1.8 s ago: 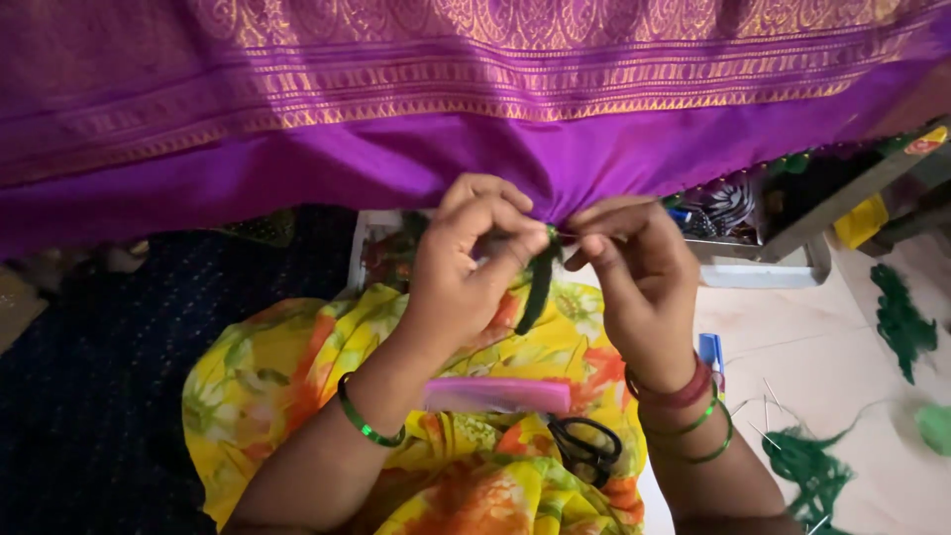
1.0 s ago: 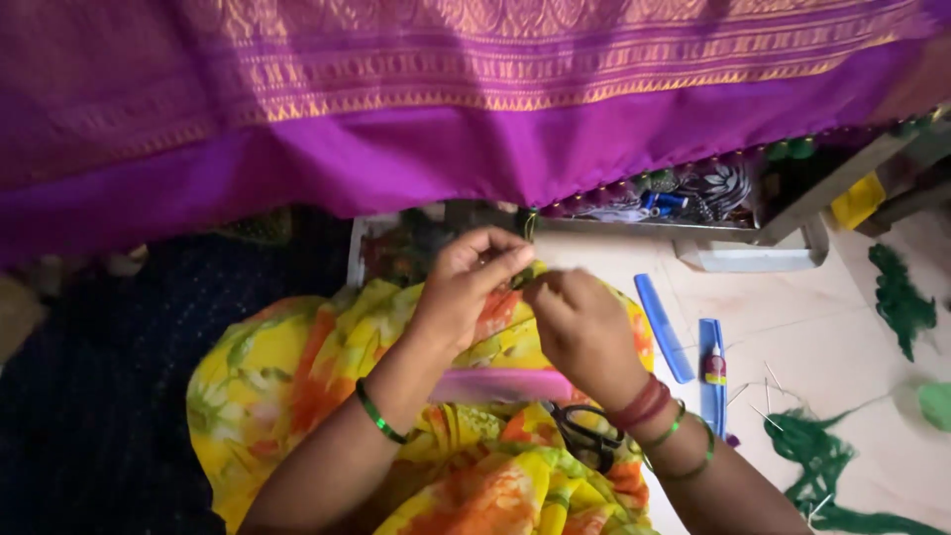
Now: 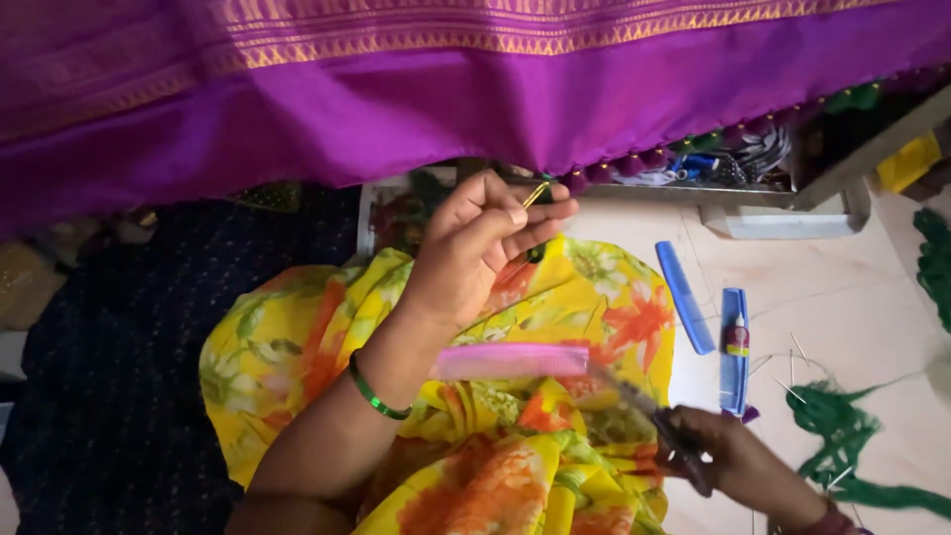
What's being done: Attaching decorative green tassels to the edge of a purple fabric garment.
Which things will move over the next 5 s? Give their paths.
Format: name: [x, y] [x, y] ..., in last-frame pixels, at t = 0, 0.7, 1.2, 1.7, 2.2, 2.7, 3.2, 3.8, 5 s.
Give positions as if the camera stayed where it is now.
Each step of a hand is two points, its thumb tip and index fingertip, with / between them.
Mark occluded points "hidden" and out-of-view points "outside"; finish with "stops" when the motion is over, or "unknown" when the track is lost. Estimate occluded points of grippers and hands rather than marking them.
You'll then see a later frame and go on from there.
black-handled scissors: [658, 419] [661, 334] [699, 286] [693, 285] [694, 282] [713, 281] [712, 276] [744, 238] [661, 200]
green thread bundle with needle: [535, 250] [537, 248] [537, 247] [536, 247] [547, 215] [521, 249] [530, 227] [541, 235] [535, 245]
purple saree with gold border: [483, 71] [487, 59] [473, 48] [504, 34] [520, 25] [499, 34] [447, 61] [465, 66] [455, 74]
left hand: [517, 211]/[511, 211] [521, 210]/[513, 210] [520, 181]/[529, 152] [560, 175]/[564, 168] [566, 172]/[564, 165] [550, 181]/[558, 164] [530, 152]/[526, 133] [551, 167]/[556, 169] [535, 190]/[550, 195]
right hand: [663, 463]/[666, 446] [667, 392]/[691, 382] [695, 351]/[721, 330] [676, 343]/[718, 340] [690, 351]/[717, 326] [674, 359]/[718, 343] [736, 347]/[767, 305] [769, 325]/[795, 263] [693, 271]/[714, 223]

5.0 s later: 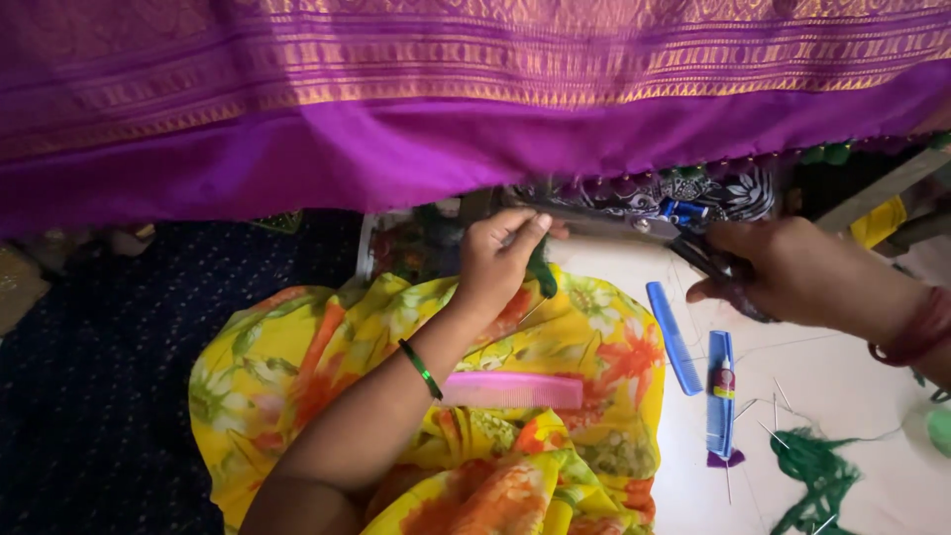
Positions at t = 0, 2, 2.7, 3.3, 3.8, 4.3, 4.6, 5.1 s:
black-handled scissors: [669, 235] [578, 422] stops
green thread bundle with needle: [541, 270] hidden [534, 268] [637, 287] [616, 275] [604, 272] [598, 271] [694, 360]
purple saree with gold border: [483, 100] [483, 100] [485, 121] [484, 127] [496, 130] [479, 126] [475, 127] [511, 164]
small green tassel: hidden [552, 205] [552, 205] [552, 205] [552, 205] [552, 246] [542, 214] [585, 209]
left hand: [544, 219]/[557, 224] [535, 265]/[529, 229] [552, 199]/[573, 209] [591, 231]/[573, 237] [560, 247]/[544, 199] [499, 204]/[520, 219] [492, 223]/[513, 221] [552, 232]/[593, 222]

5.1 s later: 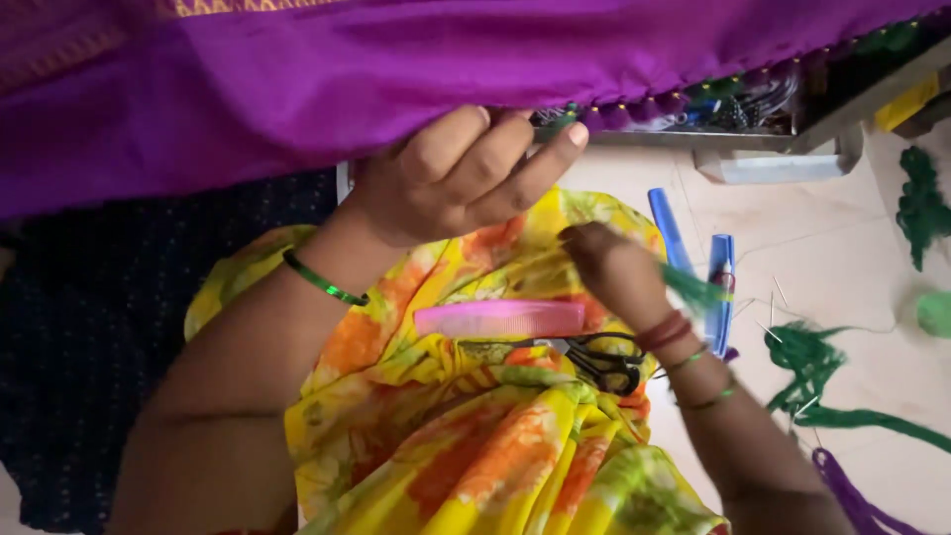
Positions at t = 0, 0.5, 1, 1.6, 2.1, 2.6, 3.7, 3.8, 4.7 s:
black-handled scissors: [572, 349] [568, 361] [663, 358] [901, 91] [820, 84] [843, 91] [842, 83] [868, 74] [855, 73]
green thread bundle with needle: [687, 285] [623, 285] stops
purple saree with gold border: [461, 56] [465, 44] outside outside outside outside outside stops
small green tassel: [562, 119] [586, 97] [614, 72] [590, 5] [578, 19] [574, 31] [577, 44] [577, 45] [557, 52]
left hand: [525, 149]/[571, 133] [501, 137]/[551, 108] [586, 119]/[608, 63] [587, 40]/[616, 26] [583, 55]/[598, 48] [581, 64]/[594, 58] [570, 60]/[583, 53] [570, 55]/[578, 51] [567, 88]/[577, 64]
right hand: [582, 255]/[573, 242] [614, 407]/[610, 371] [692, 402]/[682, 370] [826, 244]/[907, 153] [798, 231]/[866, 161] [817, 236]/[883, 156] [807, 225]/[870, 150] [816, 222]/[877, 154] unknown

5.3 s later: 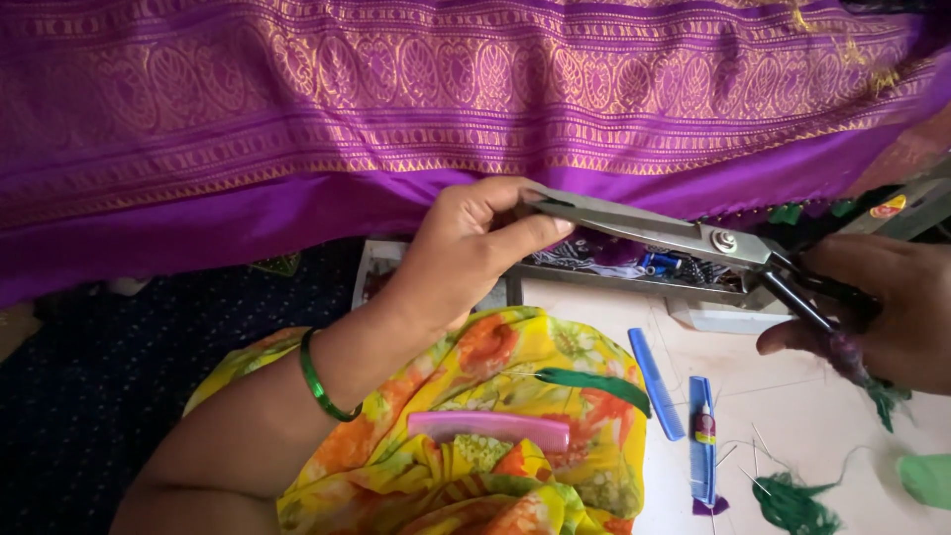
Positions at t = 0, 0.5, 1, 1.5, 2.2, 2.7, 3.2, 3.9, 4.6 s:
black-handled scissors: [727, 244] [734, 249] [791, 295] [590, 466] [577, 469] stops
green thread bundle with needle: [597, 382] [597, 382] [597, 382] [597, 382] [646, 359] [609, 316] [723, 341] [834, 366] [759, 283]
purple saree with gold border: [475, 131] [481, 132] [490, 127] [471, 207] stops
small green tassel: [553, 204] [551, 209] [552, 194] [554, 217] [557, 244] stops
left hand: [560, 224]/[573, 218] [560, 231]/[574, 222] [545, 232]/[566, 198] [552, 348]/[548, 343] [475, 380]/[456, 388] [544, 386]/[535, 377] [571, 366]/[570, 298] [517, 337]/[518, 334] [523, 312]/[531, 309]
right hand: [756, 347]/[782, 281] [786, 356]/[817, 290] [904, 411]/[887, 357] [621, 504]/[603, 470] [546, 388]/[532, 367] [763, 307]/[752, 300] [617, 335]/[609, 325] [860, 344]/[855, 335] [612, 354]/[601, 330]

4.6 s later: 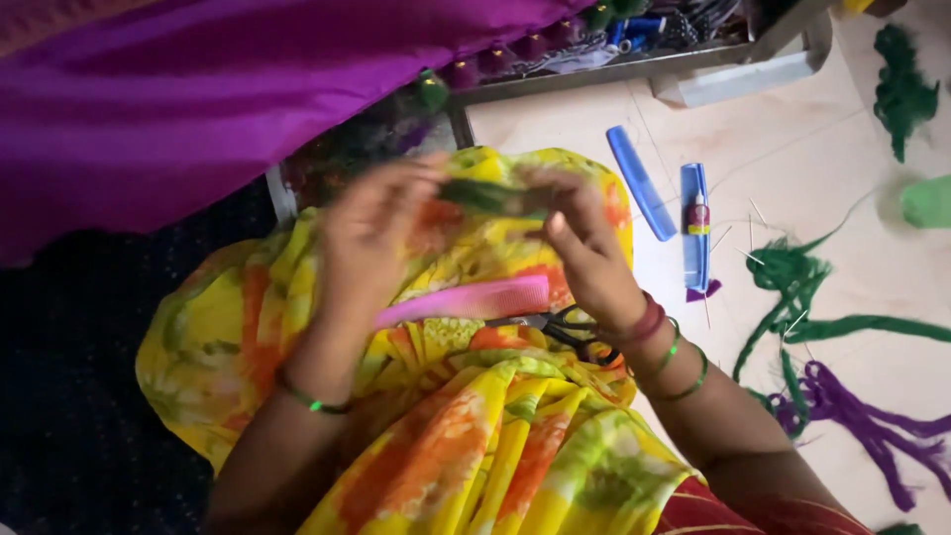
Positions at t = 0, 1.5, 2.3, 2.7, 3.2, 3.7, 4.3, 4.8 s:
pink comb: [465, 300] [641, 171] [604, 195] [522, 223] [628, 170] [595, 196] [563, 212] [682, 177]
green thread bundle with needle: [483, 198] [554, 221] [523, 220] [521, 222] [523, 216] [512, 214] [501, 221] [329, 221]
left hand: [421, 191]/[432, 183] [461, 270]/[462, 278] [446, 283]/[448, 286] [442, 281]/[444, 285] [441, 284]/[444, 288] [450, 286]/[452, 287] [444, 287]/[445, 288] [236, 227]/[233, 229]
right hand: [550, 217]/[536, 186] [642, 218]/[655, 209] [614, 232]/[615, 219] [593, 252]/[592, 236] [631, 230]/[634, 215] [626, 240]/[632, 220] [622, 254]/[615, 230] [674, 230]/[667, 220]

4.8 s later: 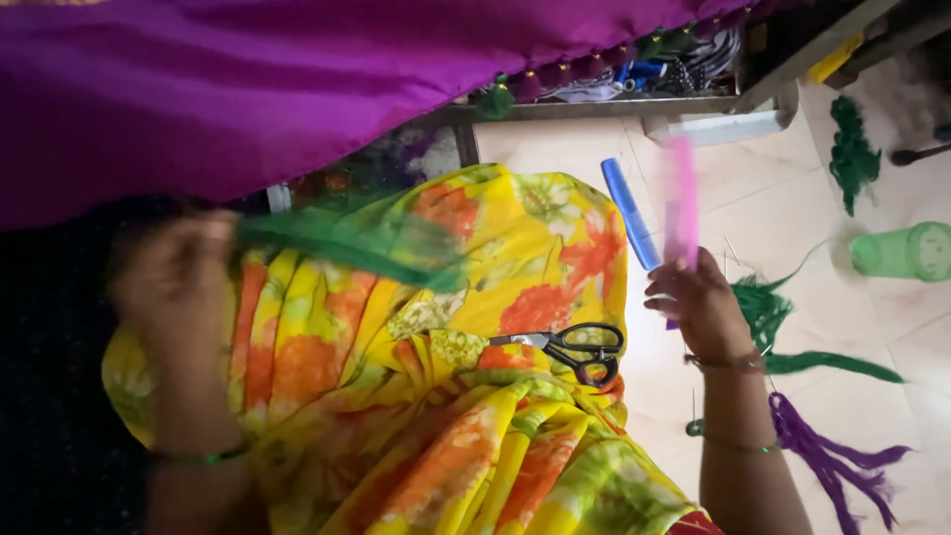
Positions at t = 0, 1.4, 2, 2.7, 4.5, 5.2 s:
pink comb: [682, 215] [477, 344] stops
green thread bundle with needle: [342, 242] hidden hidden hidden hidden [443, 166]
purple saree with gold border: [312, 67] [315, 25] [303, 46] [293, 33] [263, 14] [291, 7]
left hand: [230, 232]/[227, 234] [452, 182]/[441, 138] [446, 198]/[447, 195] [462, 174]/[440, 229] [439, 190]/[456, 164] [437, 165]/[458, 175]
right hand: [671, 267]/[664, 255] [601, 189]/[586, 166] [505, 193]/[493, 195] [516, 204]/[547, 187] unknown

